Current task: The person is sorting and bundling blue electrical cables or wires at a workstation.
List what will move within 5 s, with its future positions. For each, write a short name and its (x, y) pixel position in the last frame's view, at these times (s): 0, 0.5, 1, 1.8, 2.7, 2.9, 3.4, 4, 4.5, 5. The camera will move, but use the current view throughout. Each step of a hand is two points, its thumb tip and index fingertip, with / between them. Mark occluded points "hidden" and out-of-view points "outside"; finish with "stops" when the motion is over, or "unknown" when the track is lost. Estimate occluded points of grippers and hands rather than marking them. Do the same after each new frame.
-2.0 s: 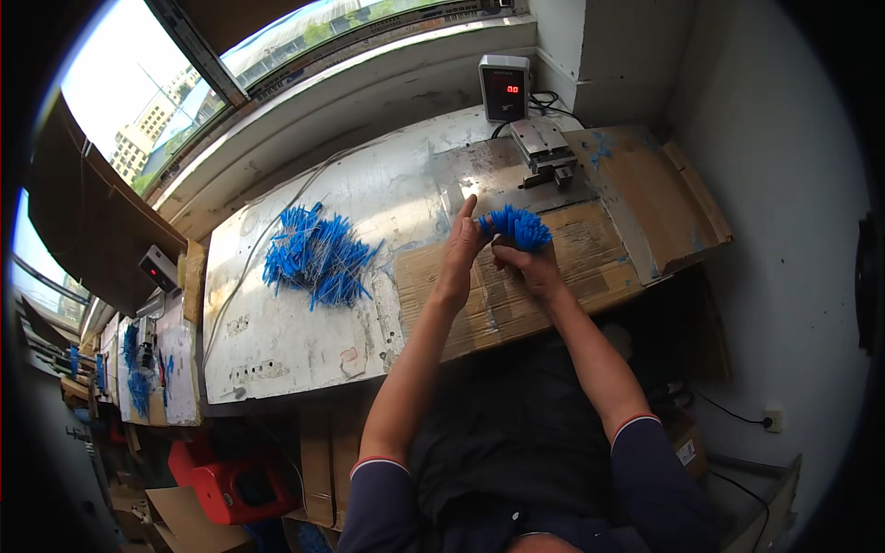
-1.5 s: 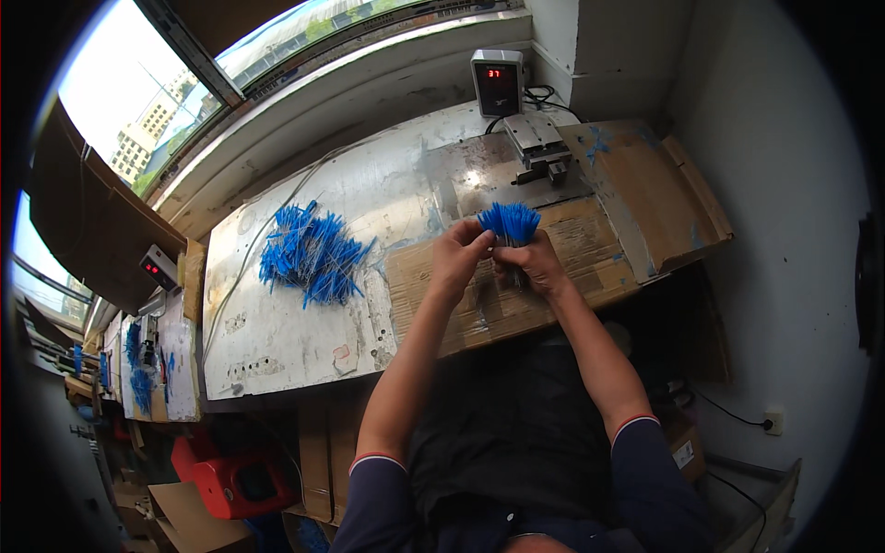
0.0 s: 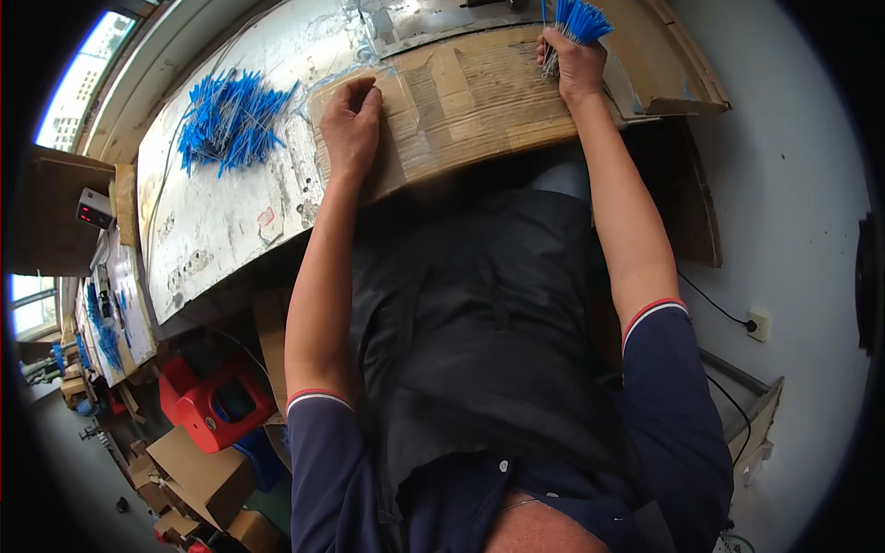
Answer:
large bundle of blue-sleeved wires: (575, 29) (585, 41) (578, 46) (546, 17) (543, 12) (544, 12) (549, 15) (547, 17) (538, 8) (533, 6)
few blue-sleeved wires: hidden hidden hidden hidden hidden hidden (495, 4) (489, 2) outside outside
left hand: (378, 90)/(373, 82) (364, 117)/(360, 111) (371, 114)/(369, 109) (427, 18)/(424, 12) (433, 20)/(428, 14) (437, 21)/(432, 13) (474, 20)/(470, 15) (468, 15)/(467, 16) (452, 7)/(448, 5) (456, 5)/(450, 4)
right hand: (547, 30)/(548, 32) (555, 43)/(560, 46) (551, 49)/(556, 49) (520, 24)/(525, 28) (521, 21)/(522, 25) (521, 20)/(521, 24) (524, 16)/(530, 21) (525, 23)/(529, 26) (515, 20)/(522, 22) (511, 18)/(519, 20)

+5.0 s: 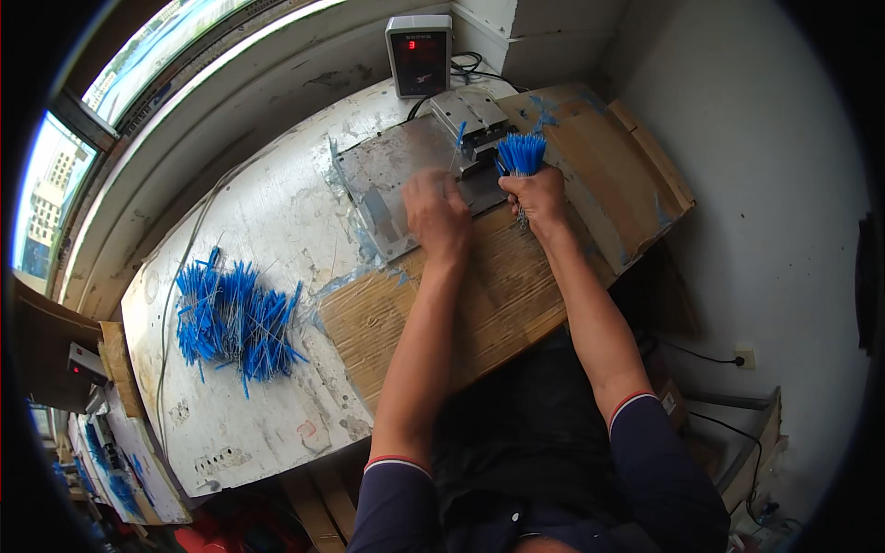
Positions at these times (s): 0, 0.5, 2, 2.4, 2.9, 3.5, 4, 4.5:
large bundle of blue-sleeved wires: (521, 162) (535, 169) (541, 175) (544, 178) (540, 192) stops
few blue-sleeved wires: (460, 138) (487, 163) (440, 143) (264, 36) (230, 12) outside (282, 3) outside
left hand: (449, 175)/(443, 175) (467, 182)/(464, 180) (429, 176)/(429, 174) (239, 67)/(238, 69) (213, 33)/(212, 35) (243, 14)/(241, 15) (253, 13)/(247, 10) (269, 9)/(262, 13)
right hand: (501, 178)/(509, 180) (515, 176)/(517, 179) (521, 182)/(522, 185) (523, 186)/(523, 190) (519, 201)/(522, 203) stops

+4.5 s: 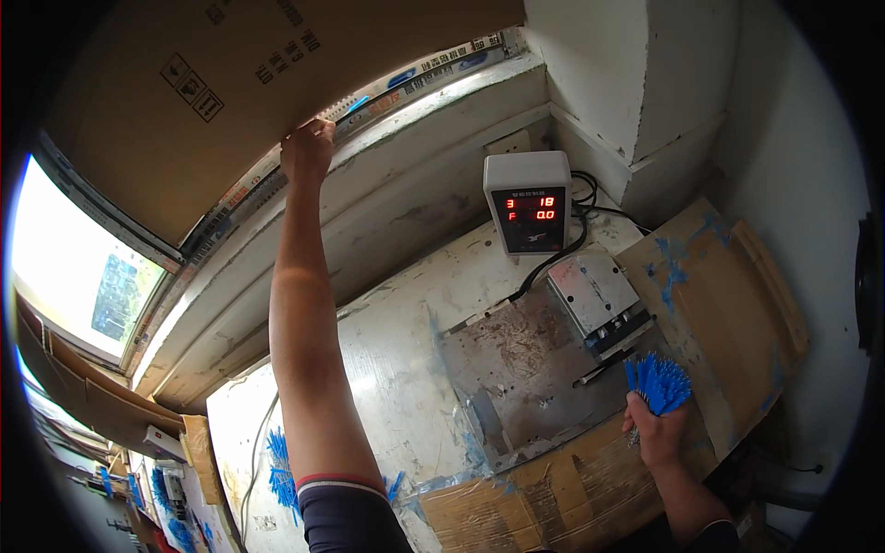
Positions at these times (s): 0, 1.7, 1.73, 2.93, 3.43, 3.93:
large bundle of blue-sleeved wires: (657, 388) (659, 379) (657, 379) (640, 374) (638, 355) (642, 374)
few blue-sleeved wires: (354, 106) (331, 52) (324, 54) (357, 44) (459, 299) (497, 447)
large printed cardboard sheet: (221, 62) (269, 66) (262, 69) outside (90, 425) (90, 425)
left hand: (330, 123)/(323, 126) (312, 83)/(300, 81) (307, 84)/(295, 82) (323, 81)/(325, 79) (481, 336)/(460, 299) (528, 478)/(515, 441)
right hand: (633, 396)/(636, 398) (638, 387)/(641, 390) (637, 387)/(639, 390) (622, 388)/(623, 393) (618, 369)/(619, 375) (623, 391)/(624, 392)

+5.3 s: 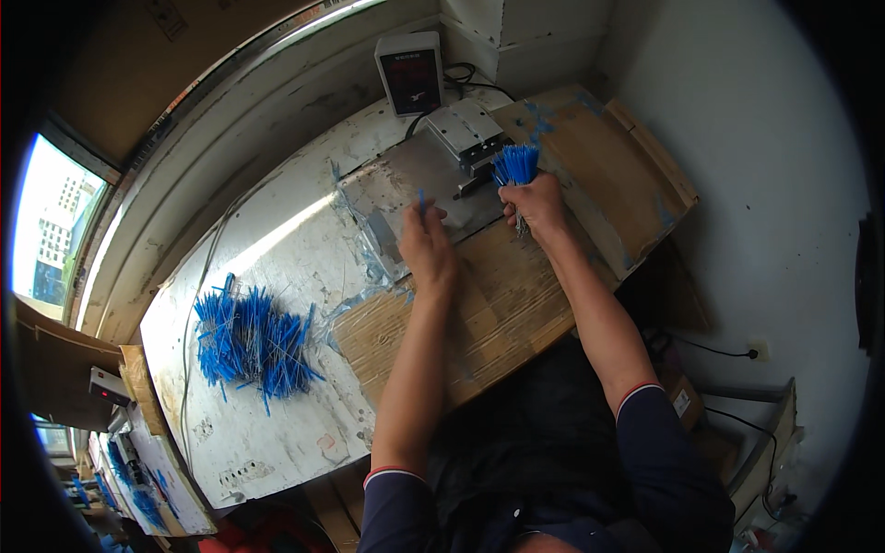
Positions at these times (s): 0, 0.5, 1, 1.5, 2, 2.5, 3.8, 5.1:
large bundle of blue-sleeved wires: (517, 171) (516, 172) (522, 175) (518, 189) (539, 199) (529, 194) (535, 186) (543, 186)
few blue-sleeved wires: (422, 203) (419, 202) (439, 196) (457, 195) (444, 201) (476, 221) (473, 201) (454, 214)
left hand: (428, 209)/(428, 202) (426, 209)/(424, 197) (443, 205)/(440, 189) (464, 200)/(460, 207) (451, 201)/(452, 200) (488, 222)/(481, 217) (465, 211)/(461, 207) (450, 219)/(448, 212)

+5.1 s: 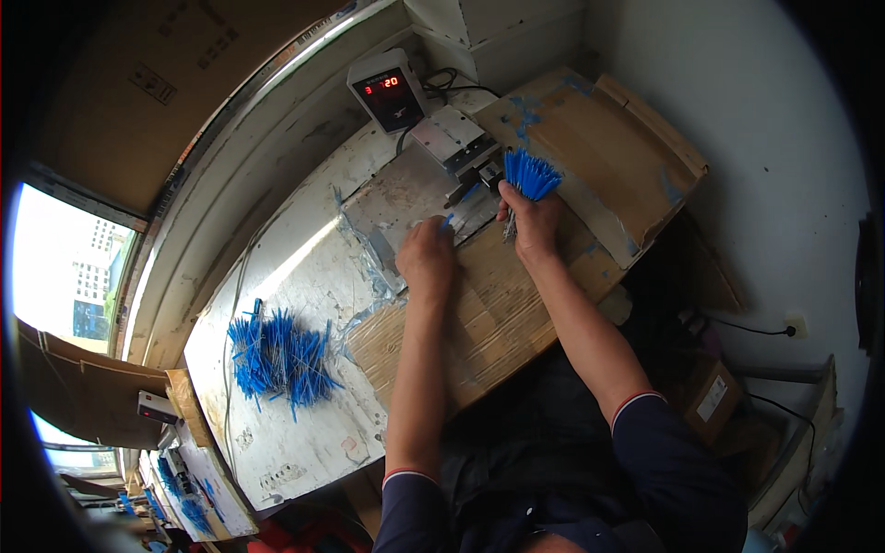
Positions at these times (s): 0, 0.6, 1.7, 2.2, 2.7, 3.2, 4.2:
large bundle of blue-sleeved wires: (528, 181) (499, 190) (544, 173) (536, 188) (525, 185) stops
few blue-sleeved wires: (447, 223) (477, 228) (216, 186) (364, 261) (375, 266) (390, 268) (408, 278)
left hand: (443, 228)/(440, 221) (470, 232)/(469, 220) (238, 176)/(240, 155) (375, 262)/(377, 246) (383, 263)/(383, 254) (400, 260)/(406, 256) (415, 270)/(426, 272)
right hand: (502, 183)/(508, 187) (479, 205)/(482, 203) (518, 189)/(521, 192) (512, 201)/(517, 203) stops

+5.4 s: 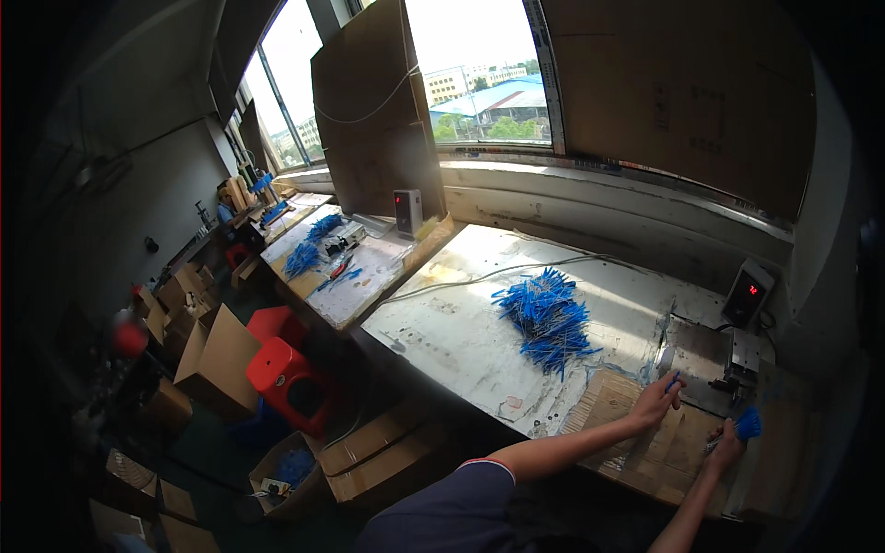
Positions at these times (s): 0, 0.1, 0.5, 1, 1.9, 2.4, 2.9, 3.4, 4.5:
large bundle of blue-sleeved wires: (745, 426) (746, 426) (745, 427) (744, 444) (745, 411) (746, 407) (748, 408) (739, 407) (748, 420)
few blue-sleeved wires: (672, 383) (671, 383) (671, 389) (677, 399) (692, 373) (698, 378) (701, 373) (719, 392) (710, 405)
left hand: (679, 380)/(681, 385) (677, 381)/(679, 385) (678, 390)/(680, 391) (682, 396)/(685, 396) (699, 368)/(703, 367) (704, 376)/(708, 373) (703, 373)/(711, 363) (715, 395)/(719, 390) (707, 409)/(716, 406)
right hand: (731, 419)/(729, 426) (732, 419)/(730, 425) (732, 419)/(728, 427) (729, 429)/(726, 434) (728, 412)/(727, 418) (730, 409)/(731, 412) (731, 405)/(732, 409) (727, 396)/(731, 398) (736, 408)/(738, 409)

